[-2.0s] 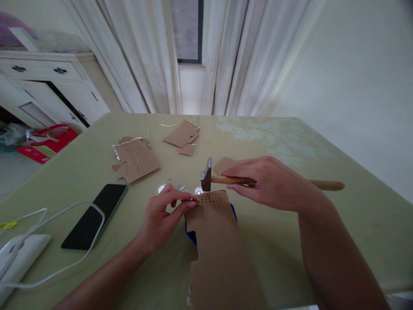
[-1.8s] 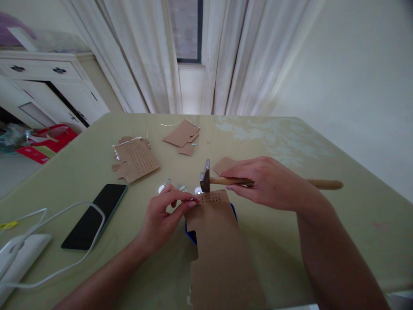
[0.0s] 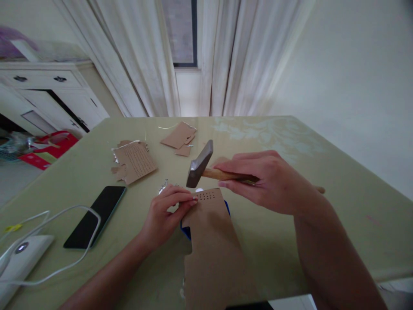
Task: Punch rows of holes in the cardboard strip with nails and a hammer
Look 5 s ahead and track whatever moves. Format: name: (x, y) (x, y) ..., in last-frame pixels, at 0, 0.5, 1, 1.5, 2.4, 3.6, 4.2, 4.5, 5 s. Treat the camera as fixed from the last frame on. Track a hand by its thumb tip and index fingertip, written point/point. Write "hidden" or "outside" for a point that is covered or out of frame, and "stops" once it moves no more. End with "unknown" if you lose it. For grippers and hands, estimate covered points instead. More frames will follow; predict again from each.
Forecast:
wooden-handled hammer: (223, 175) (218, 184) (213, 194) (217, 189) (219, 189) (230, 175) (229, 175) (227, 182) (224, 184)
long cardboard strip with holes: (214, 250) (207, 251) (208, 250) (206, 249) stops
small steel nail: hidden hidden hidden hidden (164, 187) (192, 192) stops
left hand: (192, 200)/(196, 201) (196, 211)/(197, 197) (198, 212)/(196, 198) (155, 181)/(157, 182) (163, 187)/(160, 192) (193, 191)/(196, 194) (194, 192)/(196, 198) stops
right hand: (220, 182)/(211, 177) (219, 188)/(211, 188) (218, 195)/(213, 199) (219, 192)/(216, 196) (221, 192)/(216, 196) (231, 179)/(228, 180) (232, 178)/(224, 177) (231, 185)/(225, 186) (227, 186)/(223, 189)

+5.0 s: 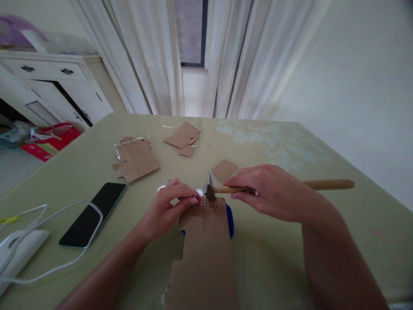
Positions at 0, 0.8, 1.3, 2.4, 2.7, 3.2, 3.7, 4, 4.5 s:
wooden-handled hammer: (229, 189) (230, 189) (230, 193) (225, 195) (239, 181) (234, 179) (231, 180) stops
long cardboard strip with holes: (206, 254) (206, 253) (206, 254) (205, 255) (202, 254) (194, 253) (205, 250) (209, 249) (212, 247)
left hand: (198, 197)/(199, 202) (202, 203)/(202, 207) (200, 201)/(199, 208) (202, 203)/(200, 211) (200, 210)/(203, 202) (199, 227)/(201, 187) (208, 215)/(205, 194) (207, 211)/(202, 181) (207, 212)/(202, 181)
right hand: (232, 192)/(228, 194) (233, 191)/(230, 194) (231, 197)/(222, 197) (229, 198)/(220, 199) (232, 190)/(227, 188) (229, 187)/(224, 184) stops

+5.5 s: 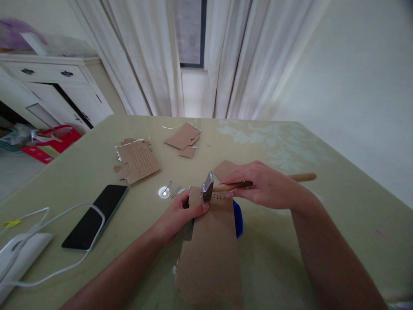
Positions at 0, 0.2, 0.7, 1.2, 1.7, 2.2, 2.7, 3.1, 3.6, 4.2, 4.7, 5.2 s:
wooden-handled hammer: (226, 187) (229, 181) (258, 204) (253, 211) (256, 220) (251, 217) (249, 215) (249, 216) (248, 215) (257, 221) (225, 209) (212, 218)
long cardboard strip with holes: (212, 243) (211, 244) (202, 253) (205, 250) (205, 250) (205, 250) (196, 257) (196, 257) (196, 257) (195, 261) (191, 268) (192, 269)
small steel nail: hidden hidden hidden hidden (168, 188) (187, 187) (195, 200) (196, 202) (196, 203) stops
left hand: (209, 204)/(207, 197) (210, 205)/(208, 198) (208, 211)/(205, 201) (168, 182)/(163, 186) (164, 186)/(162, 191) (186, 184)/(183, 184) (194, 199)/(190, 202) (194, 201)/(191, 202) (194, 204)/(193, 205) (196, 205)/(192, 206) stops
right hand: (230, 191)/(222, 191) (228, 187)/(221, 187) (254, 174)/(244, 174) (233, 181)/(233, 180) (226, 199)/(228, 198) (225, 193)/(228, 191) (226, 190)/(228, 188) (226, 190)/(228, 188) (226, 189)/(227, 188) (234, 184)/(227, 187) (215, 215)/(230, 240) (205, 223)/(219, 248)

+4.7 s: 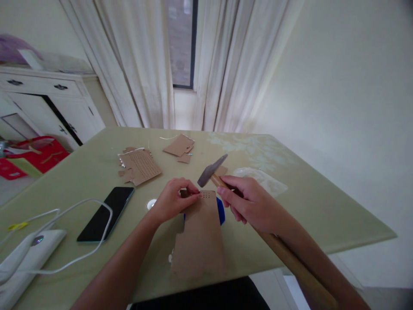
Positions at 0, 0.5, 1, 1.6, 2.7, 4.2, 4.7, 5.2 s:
wooden-handled hammer: (223, 185) (215, 192) (222, 185) (217, 188) (239, 203) (237, 206) stops
small steel nail: hidden hidden hidden hidden (168, 187) (201, 192) stops
left hand: (200, 195)/(196, 196) (201, 195)/(196, 198) (200, 196)/(198, 194) (204, 203)/(201, 191) (165, 185)/(159, 189) (200, 191)/(199, 194) stops
right hand: (217, 190)/(227, 204) (210, 196)/(221, 210) (214, 189)/(222, 204) (210, 193)/(216, 207) (224, 178)/(219, 180) (221, 179)/(214, 182) stops

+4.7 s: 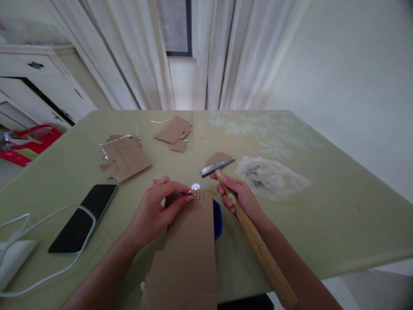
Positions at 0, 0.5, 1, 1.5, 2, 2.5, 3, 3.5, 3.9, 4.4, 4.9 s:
wooden-handled hammer: (240, 213) (241, 212) (259, 245) (217, 196) (220, 193) (216, 198) (205, 208) (246, 201) (242, 207) (241, 209) (239, 212)
small steel nail: hidden hidden hidden hidden hidden hidden hidden hidden hidden (166, 185) (164, 175)
left hand: (191, 195)/(191, 196) (192, 196)/(193, 198) (194, 194)/(194, 196) (196, 195)/(198, 196) (195, 195)/(197, 197) (199, 202)/(198, 192) (201, 205)/(197, 195) (165, 174)/(166, 175) (167, 184)/(162, 187) (164, 185)/(161, 188) (158, 177)/(158, 179)
right hand: (219, 176)/(211, 177) (221, 175)/(211, 177) (223, 200)/(220, 208) (208, 200)/(222, 230) (215, 198)/(226, 227) (209, 202)/(220, 226) (204, 210)/(214, 230) (228, 165)/(221, 166) (222, 171)/(214, 173) (220, 172)/(212, 174) (215, 177)/(209, 178)

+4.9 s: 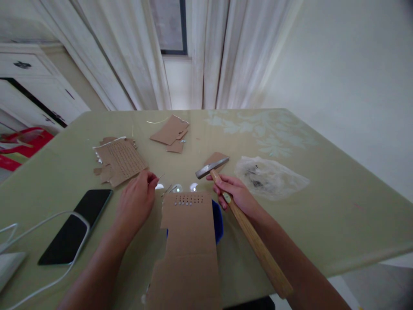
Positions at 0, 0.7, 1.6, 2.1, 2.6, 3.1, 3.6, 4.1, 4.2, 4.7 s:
wooden-handled hammer: (238, 214) (231, 215) stops
long cardboard strip with holes: (190, 251) (179, 252) (179, 254) (179, 255) stops
small steel nail: (161, 177) (175, 191) (182, 199) stops
left hand: (155, 180)/(155, 182) (171, 190)/(177, 184) (178, 195)/(181, 199) (180, 197)/(182, 200) (180, 199)/(179, 202) (179, 199)/(179, 201) (180, 199)/(180, 201) (179, 199)/(181, 203) stops
right hand: (213, 179)/(207, 179) (208, 185)/(203, 184) stops

